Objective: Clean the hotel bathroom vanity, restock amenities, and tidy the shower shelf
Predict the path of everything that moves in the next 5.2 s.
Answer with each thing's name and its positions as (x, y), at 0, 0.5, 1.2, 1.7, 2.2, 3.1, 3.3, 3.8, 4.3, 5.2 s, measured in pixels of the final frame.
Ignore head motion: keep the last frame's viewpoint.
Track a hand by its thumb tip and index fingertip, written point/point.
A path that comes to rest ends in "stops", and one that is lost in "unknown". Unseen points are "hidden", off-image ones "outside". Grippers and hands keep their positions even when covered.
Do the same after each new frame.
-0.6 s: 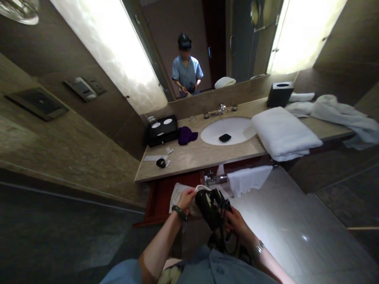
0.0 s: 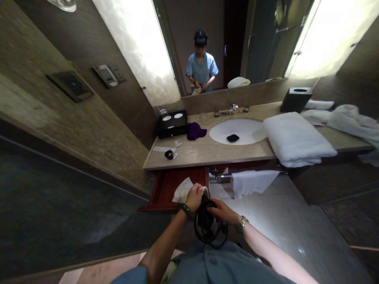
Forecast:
black hair dryer with cord: (207, 217) (200, 207) (198, 206) (199, 201) (197, 196) (175, 182) (177, 180) hidden hidden hidden
white cloth drawstring bag: (186, 191) (186, 190) (188, 190) (186, 189) (186, 194) (178, 190) (182, 188) (164, 174) (173, 173) (182, 191)
black hair dryer nozzle: (169, 155) (169, 155) (169, 155) (169, 155) (169, 155) (186, 180) hidden hidden hidden hidden
left hand: (201, 189)/(201, 192) (201, 195)/(193, 194) (196, 203)/(192, 203) (196, 188)/(196, 189) (191, 184)/(189, 186) (171, 174)/(173, 176) (171, 172)/(172, 175) (163, 183)/(163, 166) (159, 150)/(160, 148) (170, 179)/(172, 182)
right hand: (207, 210)/(207, 207) (201, 197)/(204, 196) (198, 193)/(201, 197) (209, 209)/(214, 212) (201, 201)/(207, 205) (177, 182)/(179, 183) (184, 172)/(183, 167) (128, 142)/(138, 140) unknown

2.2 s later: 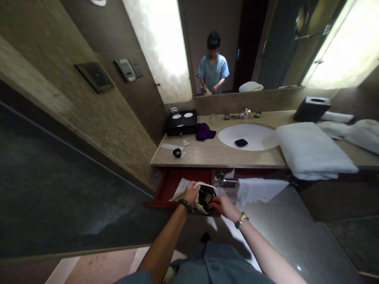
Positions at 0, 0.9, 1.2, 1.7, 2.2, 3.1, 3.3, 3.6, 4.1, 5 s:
black hair dryer with cord: (205, 197) (184, 180) (186, 179) hidden hidden hidden hidden hidden hidden hidden
white cloth drawstring bag: (192, 194) (186, 189) (190, 188) (177, 172) (185, 172) (187, 190) (186, 188) (186, 186) (186, 186) hidden
black hair dryer nozzle: (177, 153) (194, 180) hidden hidden hidden hidden hidden hidden hidden hidden
long flat white packet: (171, 147) (171, 147) (171, 147) (171, 147) (171, 147) (171, 147) (171, 147) (171, 147) (166, 153) (170, 127)
torn white sachet: (185, 143) (185, 143) (185, 143) (185, 143) (185, 143) (185, 143) (185, 143) (185, 143) (185, 136) (192, 131)
tiny white tube: hidden (179, 125) (179, 125) (179, 125) (179, 125) (179, 125) (179, 125) (179, 125) (179, 125) (170, 119)
left hand: (200, 184)/(197, 186) (181, 172)/(182, 174) (181, 170)/(181, 173) (175, 180)/(175, 163) (175, 147)/(175, 145) (177, 177)/(178, 181) unknown
right hand: (209, 202)/(216, 207) (187, 181)/(188, 182) (193, 171)/(193, 167) (148, 135)/(157, 135) unknown

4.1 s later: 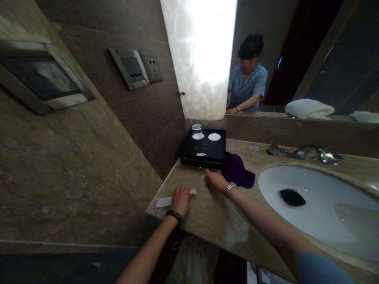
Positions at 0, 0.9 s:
long flat white packet: (175, 199) (188, 154)
torn white sachet: (207, 173) (222, 171)
tiny white tube: (201, 154) (191, 144)
left hand: (187, 193)/(189, 193) (193, 149)/(193, 149)
right hand: (206, 182)/(205, 179) (221, 174)/(222, 178)

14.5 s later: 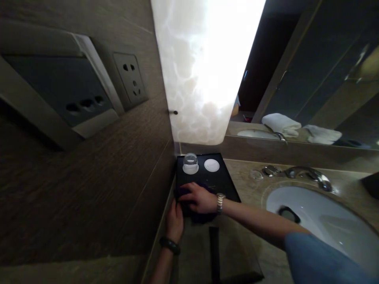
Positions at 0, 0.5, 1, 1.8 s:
purple cleaning cloth: (195, 207) (211, 196) (220, 184) (213, 199)
left hand: (178, 201)/(177, 194) (178, 201)/(176, 193) (178, 201)/(177, 192) (192, 167)/(178, 155)
right hand: (197, 205)/(186, 199) (207, 195)/(199, 193) (211, 190)/(204, 184) (214, 203)/(206, 200)

